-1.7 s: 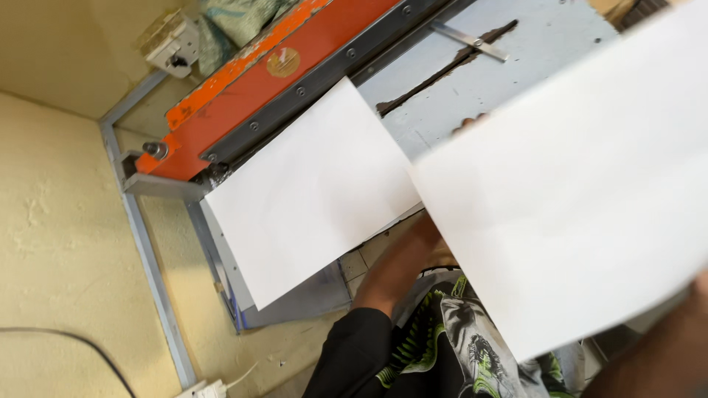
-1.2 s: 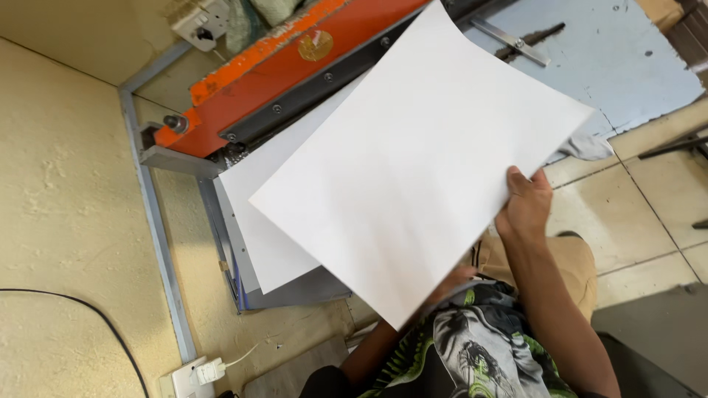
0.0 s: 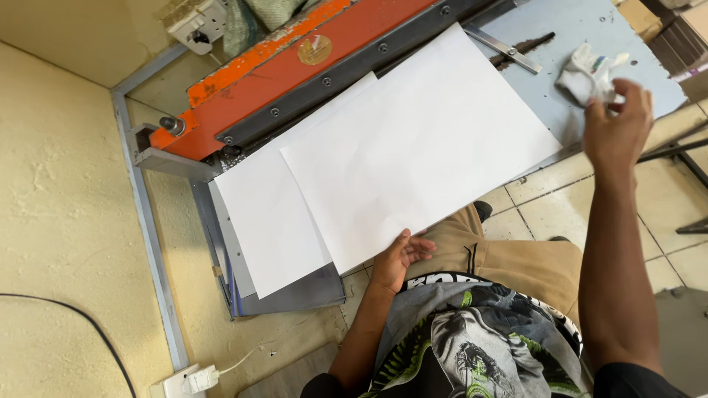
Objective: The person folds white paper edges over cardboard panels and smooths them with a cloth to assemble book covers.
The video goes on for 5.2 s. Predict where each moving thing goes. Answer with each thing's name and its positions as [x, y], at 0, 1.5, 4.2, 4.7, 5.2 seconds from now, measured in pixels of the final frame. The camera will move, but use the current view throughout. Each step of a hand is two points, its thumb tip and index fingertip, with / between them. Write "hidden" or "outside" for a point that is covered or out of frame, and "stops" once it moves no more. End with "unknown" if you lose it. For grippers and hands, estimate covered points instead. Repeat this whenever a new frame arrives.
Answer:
white paper sheet: [277, 210] [208, 203] [292, 179] stops
white paper sheet: [418, 149] [443, 148] [401, 58] stops
left hand: [408, 237]/[429, 246] [228, 316]/[228, 309] [363, 250]/[368, 242] [395, 278]/[403, 263] outside
right hand: [596, 107]/[616, 88] [514, 187]/[488, 176] unknown

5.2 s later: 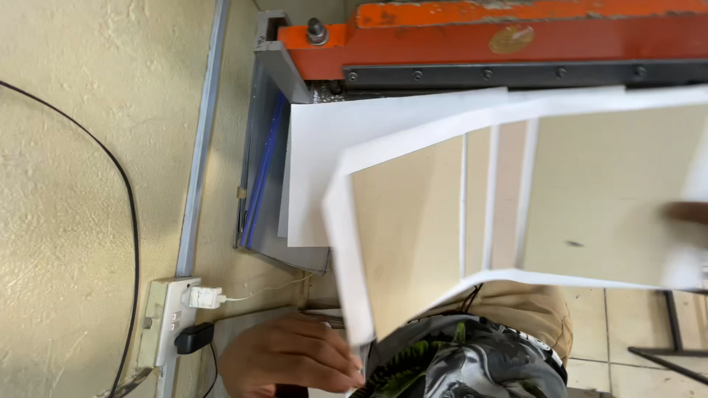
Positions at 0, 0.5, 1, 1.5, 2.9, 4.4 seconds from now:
crumpled white cloth: outside outside outside outside [517, 138] [441, 133]
cardboard and paper book cover: [514, 205] [476, 193] [472, 192] [469, 192] [461, 200] [461, 200]
left hand: outside/[352, 393] [475, 165]/[480, 131] [480, 143]/[488, 146] [489, 154]/[499, 136] [525, 173]/[514, 136] [465, 158]/[455, 151]
right hand: [668, 209]/[658, 194] [571, 203]/[567, 180] [567, 147]/[556, 128] [548, 157]/[549, 141] [538, 147]/[536, 152] [464, 149]/[454, 153]

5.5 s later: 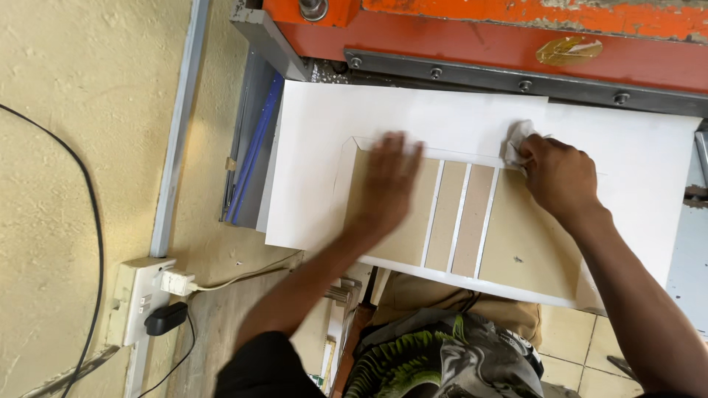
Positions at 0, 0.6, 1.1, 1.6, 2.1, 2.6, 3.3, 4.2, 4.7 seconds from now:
crumpled white cloth: [517, 144] [453, 132] [376, 135] [460, 149] [472, 144] [689, 183] [697, 198] stops
cardboard and paper book cover: [465, 219] [465, 219] [465, 219] [465, 219] [465, 219] [465, 219] [453, 224] [473, 206] [462, 215]
left hand: [397, 187]/[421, 151] [437, 185]/[444, 164] [385, 179]/[391, 170] [370, 187]/[381, 192] [366, 191]/[379, 191] [392, 267]/[401, 272] [402, 263]/[404, 271] [388, 176]/[376, 171] [506, 171]/[520, 158]
right hand: [533, 168]/[530, 161] [467, 162]/[458, 158] [387, 150]/[384, 153] [481, 164]/[472, 172] [477, 168]/[479, 164] [704, 211]/outside [431, 164]/[457, 156] [572, 236]/[563, 240] [540, 217]/[550, 182]

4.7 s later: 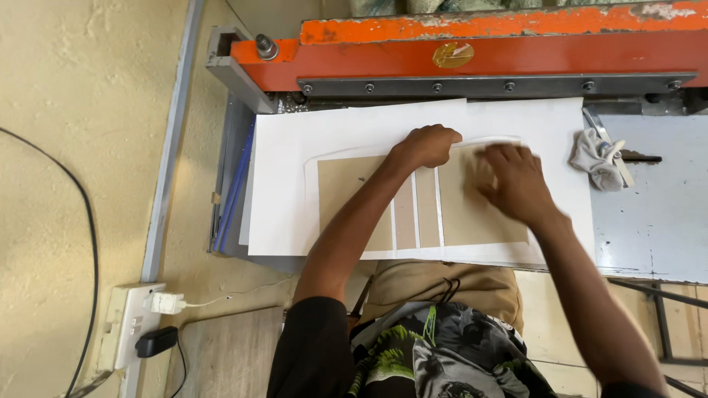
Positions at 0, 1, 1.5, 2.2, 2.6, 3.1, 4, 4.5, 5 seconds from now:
crumpled white cloth: [598, 159] [598, 159] [542, 134] [477, 134] [440, 131] [443, 120] [467, 141] [490, 139] [492, 140]
left hand: [444, 161]/[455, 150] [492, 184]/[498, 159] [487, 177]/[493, 165] [484, 182]/[468, 147] [445, 173]/[444, 158] [438, 175]/[438, 167] [401, 169]/[406, 164] [337, 161]/[337, 153] [338, 168]/[326, 160]
right hand: [480, 194]/[481, 164] [501, 185]/[504, 167] [528, 153]/[535, 145] [494, 162]/[487, 160] [453, 164]/[446, 161] [446, 151]/[444, 154] [500, 168]/[498, 163] [520, 171]/[519, 174] [520, 171]/[519, 172]

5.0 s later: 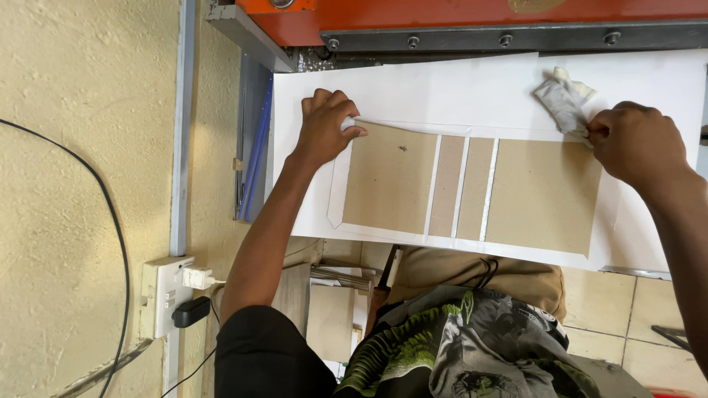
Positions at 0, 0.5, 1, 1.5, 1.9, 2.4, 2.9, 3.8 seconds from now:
crumpled white cloth: [566, 103] [546, 97] [444, 102] [337, 80] [422, 108] [349, 95] [687, 95] outside
cardboard and paper book cover: [462, 188] [462, 188] [462, 188] [462, 188] [462, 188] [462, 188] [462, 188] [480, 204]
left hand: [368, 137]/[355, 129] [417, 155]/[429, 139] [407, 154]/[380, 121] [375, 154]/[379, 147] [366, 152]/[374, 150] [365, 156]/[375, 160] [368, 159]/[377, 163] [618, 131]/[617, 137]
right hand: [597, 143]/[594, 144] [552, 145]/[552, 147] [493, 127]/[483, 130] [341, 118]/[344, 124] [476, 128]/[483, 135] [374, 133]/[371, 135] [703, 142]/[684, 134] [597, 278]/[571, 287]

